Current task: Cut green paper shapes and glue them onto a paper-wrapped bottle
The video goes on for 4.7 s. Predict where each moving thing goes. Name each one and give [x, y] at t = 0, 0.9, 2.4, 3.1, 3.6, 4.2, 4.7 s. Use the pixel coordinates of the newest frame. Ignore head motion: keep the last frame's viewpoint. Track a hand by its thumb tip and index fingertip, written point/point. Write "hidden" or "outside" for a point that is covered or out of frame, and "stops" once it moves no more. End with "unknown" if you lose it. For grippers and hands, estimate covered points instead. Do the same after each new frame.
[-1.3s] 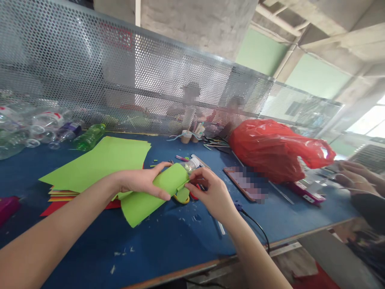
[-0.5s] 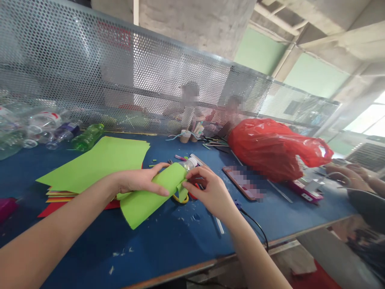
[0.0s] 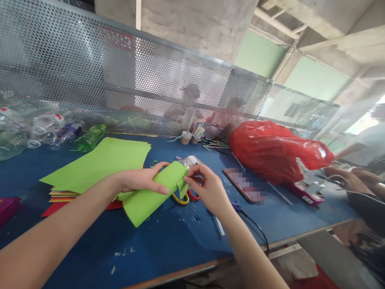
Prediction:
bottle wrapped in green paper: [156, 192] [172, 169] [161, 151] [175, 172] [175, 177] [174, 174] [178, 174]
rounded green paper strip: hidden [129, 184] [128, 185] [166, 221] [170, 226] stops
blue hot glue gun: [235, 207] [235, 207] [235, 207] [235, 207] [235, 207] [212, 199] [189, 219]
left hand: [168, 190]/[169, 165] [148, 141]/[145, 136] [139, 149]/[144, 152] [158, 175]/[162, 156] [154, 189]/[160, 173] [159, 190]/[160, 170] [161, 186]/[161, 170]
right hand: [185, 177]/[189, 176] [192, 174]/[187, 167] [135, 198]/[131, 200] [182, 230]/[173, 232] [206, 215]/[199, 207] [227, 207]/[216, 195] [190, 225]/[186, 216]

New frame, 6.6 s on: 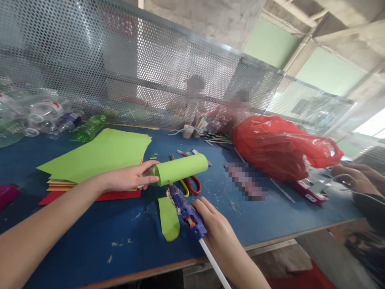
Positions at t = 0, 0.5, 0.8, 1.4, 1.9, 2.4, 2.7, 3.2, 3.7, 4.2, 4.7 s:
blue hot glue gun: [187, 213] [183, 214] [183, 214] [192, 210] [184, 214] [193, 208] [191, 210] [186, 212] [208, 209] [215, 193] [219, 198]
right hand: [190, 215]/[190, 219] [186, 216]/[187, 222] [185, 216]/[188, 223] [192, 216]/[194, 218] [186, 217]/[191, 225] [193, 215]/[196, 216] [192, 214]/[195, 220] [189, 217]/[192, 223] [210, 214]/[206, 212] [232, 208]/[219, 193] [169, 197]/[167, 197]

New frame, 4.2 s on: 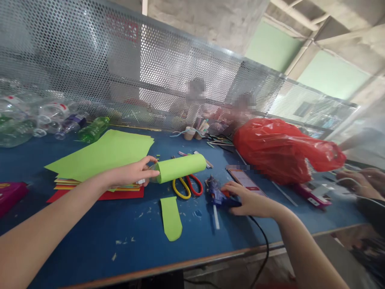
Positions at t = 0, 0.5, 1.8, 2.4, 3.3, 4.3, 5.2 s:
bottle wrapped in green paper: [179, 168] [179, 169] [176, 175] [176, 176] [174, 178] [170, 164] [167, 167]
rounded green paper strip: [171, 219] [171, 219] [165, 202] [164, 203] [162, 207] [161, 189] [160, 190]
left hand: [160, 172]/[158, 164] [159, 172]/[159, 164] [160, 177]/[160, 168] [161, 187]/[163, 168] [163, 189]/[164, 170] [159, 176]/[158, 156] [158, 178]/[157, 153]
right hand: [234, 210]/[221, 195] [171, 198]/[169, 197] [171, 186]/[172, 189] [168, 184]/[169, 188] [170, 189]/[168, 171] [166, 178]/[165, 154] [169, 180]/[167, 157]

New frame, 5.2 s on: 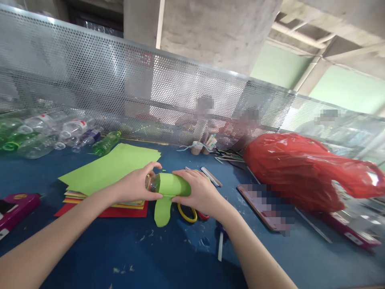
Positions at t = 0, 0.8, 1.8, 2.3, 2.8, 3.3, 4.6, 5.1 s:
bottle wrapped in green paper: [171, 185] [170, 176] [165, 165] [160, 193] [161, 192] [160, 190] stops
rounded green paper strip: [162, 211] [147, 184] [148, 163] [147, 158] [149, 158] [145, 155] stops
left hand: [161, 196]/[162, 169] [143, 155]/[146, 150] [160, 165]/[164, 154] [162, 175]/[167, 168] [165, 181]/[166, 171] [161, 166]/[167, 171] [160, 162]/[160, 164] [161, 160]/[161, 163]
right hand: [173, 200]/[172, 174] [182, 178]/[181, 171] [170, 176]/[168, 171] [190, 162]/[178, 163] [184, 169]/[186, 168] [184, 170]/[186, 170] [183, 172]/[186, 170] [182, 173]/[184, 172]

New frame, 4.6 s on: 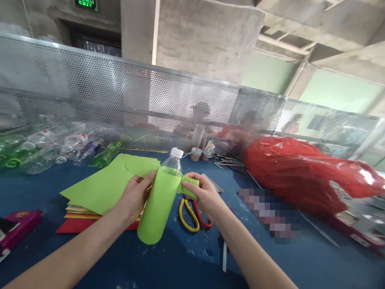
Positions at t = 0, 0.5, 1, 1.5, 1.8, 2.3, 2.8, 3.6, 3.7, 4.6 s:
bottle wrapped in green paper: [161, 200] [161, 199] [160, 199] [161, 201] [160, 200] [159, 202] [159, 199] [153, 191] [152, 191] [154, 198]
left hand: [159, 172]/[159, 174] [160, 170]/[160, 173] [161, 172]/[157, 176] [162, 173]/[164, 173] [162, 173]/[167, 176] [162, 174]/[155, 180] [163, 177]/[156, 179] [158, 172]/[154, 168] [158, 171]/[154, 168] [159, 182]/[155, 177]
right hand: [182, 180]/[184, 179] [181, 182]/[183, 180] [182, 183]/[182, 180] [183, 182]/[185, 181] [182, 178]/[181, 180] [182, 178]/[183, 175] [185, 177]/[186, 178] [191, 173]/[194, 173] [191, 174]/[194, 175] [180, 183]/[183, 183]

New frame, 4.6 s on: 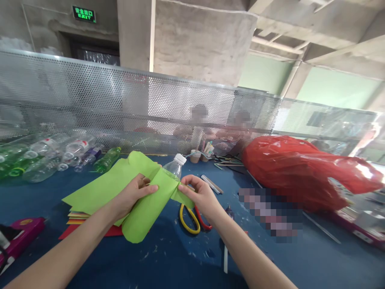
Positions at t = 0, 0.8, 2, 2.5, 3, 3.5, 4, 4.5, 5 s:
bottle wrapped in green paper: [153, 201] [153, 202] [156, 177] [135, 164] [140, 168] [137, 171] [130, 170] stops
rounded green paper strip: [143, 164] [145, 165] [168, 157] [120, 162] hidden hidden hidden hidden hidden
large green paper sheet: [105, 189] [105, 189] [105, 189] [105, 189] [105, 189] [105, 189] [105, 189] [90, 192] [100, 198]
left hand: [158, 185]/[154, 180] [161, 185]/[161, 178] [144, 182]/[143, 169] [128, 163]/[124, 165] [137, 170]/[128, 172] [133, 173]/[125, 170] [140, 195]/[133, 195] [135, 194]/[130, 197] [143, 187]/[143, 188]
right hand: [178, 185]/[182, 186] [179, 182]/[180, 183] [178, 182]/[176, 177] [186, 177]/[189, 171] [175, 189]/[173, 186] [166, 196]/[163, 193] [163, 185]/[164, 180] [171, 176]/[171, 173] [143, 192]/[144, 191]

